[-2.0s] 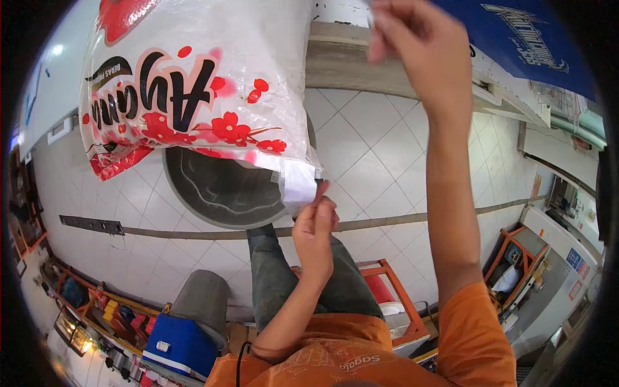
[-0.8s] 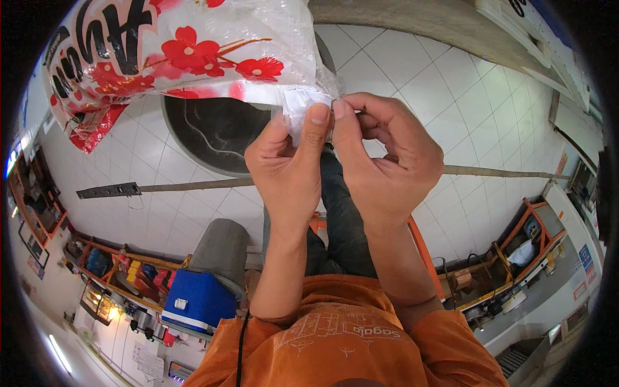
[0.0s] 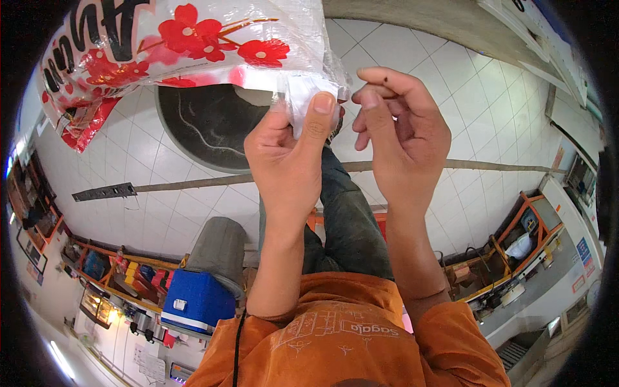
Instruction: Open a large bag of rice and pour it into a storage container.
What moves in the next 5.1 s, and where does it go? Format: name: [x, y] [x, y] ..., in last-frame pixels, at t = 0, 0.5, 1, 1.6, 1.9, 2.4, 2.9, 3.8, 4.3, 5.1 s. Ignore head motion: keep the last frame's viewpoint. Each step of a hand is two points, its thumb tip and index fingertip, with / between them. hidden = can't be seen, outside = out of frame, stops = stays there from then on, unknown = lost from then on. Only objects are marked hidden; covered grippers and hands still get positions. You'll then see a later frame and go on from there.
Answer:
paper label in clear plastic sleeve: [308, 100] [304, 102] [304, 105] [292, 103] [300, 111] [307, 92] [301, 88] [322, 115] [280, 101] [288, 110]
large white rice bag with red flowers: [184, 39] [189, 35] [192, 37] [195, 30] [196, 30] [203, 29] [214, 24] [205, 21] [206, 22] [215, 28]
left hand: [324, 96]/[328, 94] [318, 99]/[326, 94] [316, 98]/[329, 102] [314, 87]/[320, 95] [300, 98]/[277, 92] [319, 105]/[324, 90] [310, 93]/[311, 82] [325, 73]/[312, 59] [321, 72]/[312, 64] [324, 87]/[319, 75]
right hand: [371, 93]/[366, 85] [357, 91]/[343, 83] [346, 85]/[336, 87] [346, 88]/[335, 89] [346, 85]/[334, 79] [361, 86]/[341, 81] [341, 103]/[348, 84] [336, 91]/[352, 81] [301, 131]/[320, 113] [341, 88]/[335, 81]

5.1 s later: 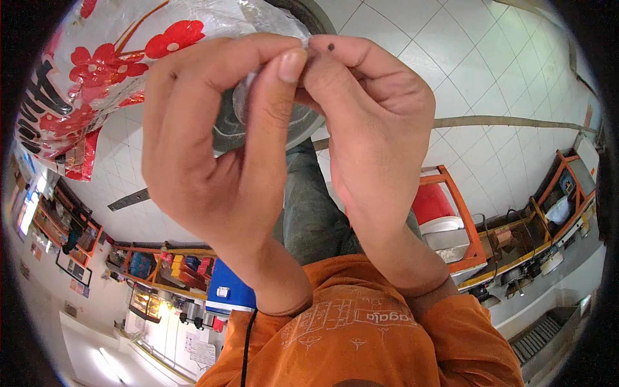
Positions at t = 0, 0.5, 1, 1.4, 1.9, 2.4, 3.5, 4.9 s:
paper label in clear plastic sleeve: [246, 97] [269, 89] [280, 105] [266, 111] [289, 115] [266, 107] [268, 18] [317, 11]
large white rice bag with red flowers: [121, 48] [134, 50] [125, 54] [119, 49] [120, 45] [123, 55] [100, 85] [120, 81]
left hand: [283, 55]/[271, 42] [174, 80]/[237, 51] [240, 67]/[268, 90] [217, 86]/[254, 121] [255, 79]/[283, 82] [275, 75]/[288, 71] [255, 46]/[303, 76] [313, 70]/[317, 62]
right hand: [312, 50]/[305, 42] [305, 45]/[291, 45] [303, 64]/[287, 49] [297, 82]/[277, 68] [349, 56]/[327, 53] [339, 78]/[332, 50] outside [345, 48]/[332, 27]

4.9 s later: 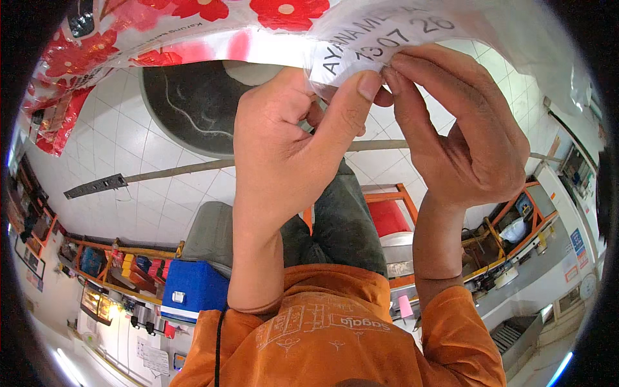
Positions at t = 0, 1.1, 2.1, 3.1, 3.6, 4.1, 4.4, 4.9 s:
paper label in clear plastic sleeve: [392, 37] [366, 37] [347, 36] outside [303, 21] [338, 17] [307, 38] [304, 32]
large white rice bag with red flowers: [155, 24] [168, 21] [173, 10] hidden outside outside hidden hidden
left hand: [375, 85]/[368, 77] [372, 79]/[367, 75] [320, 74]/[319, 81] [330, 42]/[346, 34] [246, 69]/[192, 60] [352, 76]/[346, 70] [325, 82]/[320, 66] [330, 75]/[324, 64]
right hand: [397, 73]/[409, 58] [400, 82]/[413, 64] [391, 53]/[382, 42] [311, 68]/[311, 78] [387, 68]/[381, 56] [400, 58]/[380, 57] [530, 40]/[525, 30] unknown

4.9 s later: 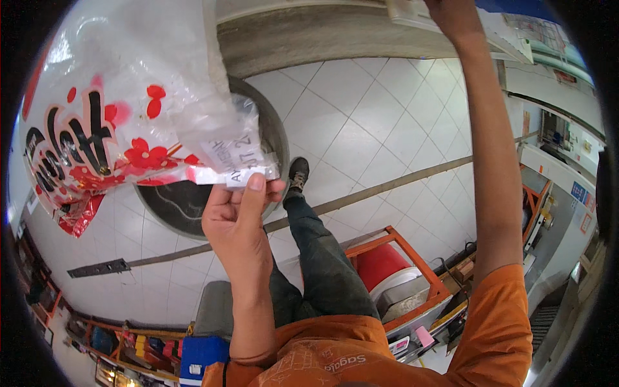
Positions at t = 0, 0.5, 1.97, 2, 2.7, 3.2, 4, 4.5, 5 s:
black-handled scissors: [436, 7] [442, 13] [310, 215] [308, 214] [333, 208] [311, 207] [313, 223] [310, 206] [302, 200]
paper label in clear plastic sleeve: [235, 147] [243, 140] [258, 134] [257, 133] [246, 136] [244, 137] [232, 214] [236, 136] [243, 137]
large white rice bag with red flowers: [131, 87] [135, 107] [151, 156] [151, 155] [130, 147] [143, 149] [152, 137] [140, 140] [125, 134]
left hand: [257, 174]/[255, 164] [262, 174]/[260, 159] [274, 180]/[267, 166] [273, 179]/[266, 165] [265, 173]/[265, 163] [265, 173]/[264, 165] [262, 180]/[263, 168] [239, 159]/[181, 153] [221, 122]/[196, 124]
right hand: outside [446, 18]/[450, 10] [311, 236]/[326, 230] [309, 234]/[324, 229] [329, 219]/[340, 218] [311, 218]/[323, 216] [308, 226]/[321, 223] [312, 219]/[323, 216] [304, 208]/[316, 202]

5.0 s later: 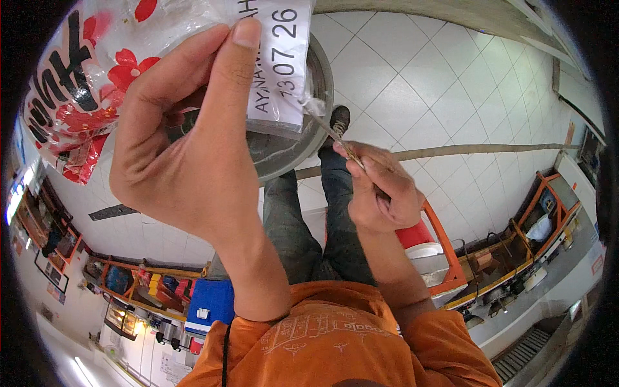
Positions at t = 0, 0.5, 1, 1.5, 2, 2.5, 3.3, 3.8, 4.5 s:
black-handled scissors: [346, 150] [327, 131] [401, 117] [431, 105] [422, 102] [426, 105] [442, 89] outside hidden
paper label in clear plastic sleeve: [276, 58] [268, 50] [276, 55] [290, 71] [303, 93] [281, 68] [270, 70] [284, 120] [339, 74]
large white rice bag with red flowers: [111, 60] [114, 51] [114, 56] [128, 47] [132, 56] [130, 59] [108, 49] [128, 23] [163, 55]
left hand: [243, 31]/[208, 36] [233, 34]/[205, 37] [246, 68]/[212, 57] [320, 111]/[294, 107] [307, 119]/[290, 108] [245, 144]/[254, 127] [268, 136]/[305, 181] [214, 131]/[227, 95] [185, 102]/[201, 71]
right hand: [345, 160]/[362, 154] [338, 143]/[355, 141] [407, 126]/[409, 133] [431, 113]/[432, 116] [424, 110]/[425, 114] [426, 111]/[426, 116] [443, 92]/[443, 97] unknown

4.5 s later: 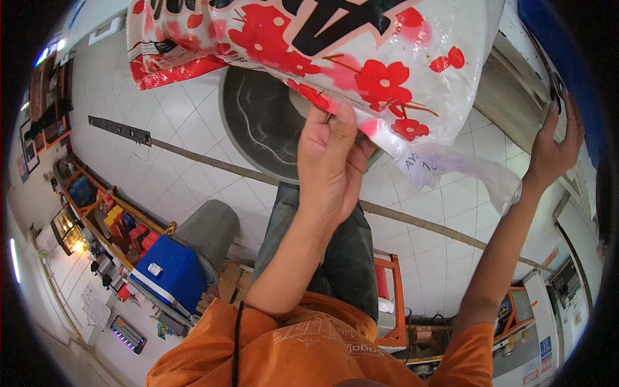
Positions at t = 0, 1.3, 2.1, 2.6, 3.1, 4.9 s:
paper label in clear plastic sleeve: [450, 166] [416, 211] [420, 205] [441, 225] hidden hidden
large white rice bag with red flowers: [319, 39] [310, 31] [307, 34] outside outside hidden
left hand: [334, 102]/[349, 83] [393, 133]/[402, 134] [415, 186]/[416, 180] [410, 210]/[416, 192] [382, 149]/[388, 127] [173, 335]/[199, 323]
right hand: [555, 104]/[558, 91] [421, 254]/[403, 245] [448, 231]/[438, 223] [442, 224]/[445, 221] unknown

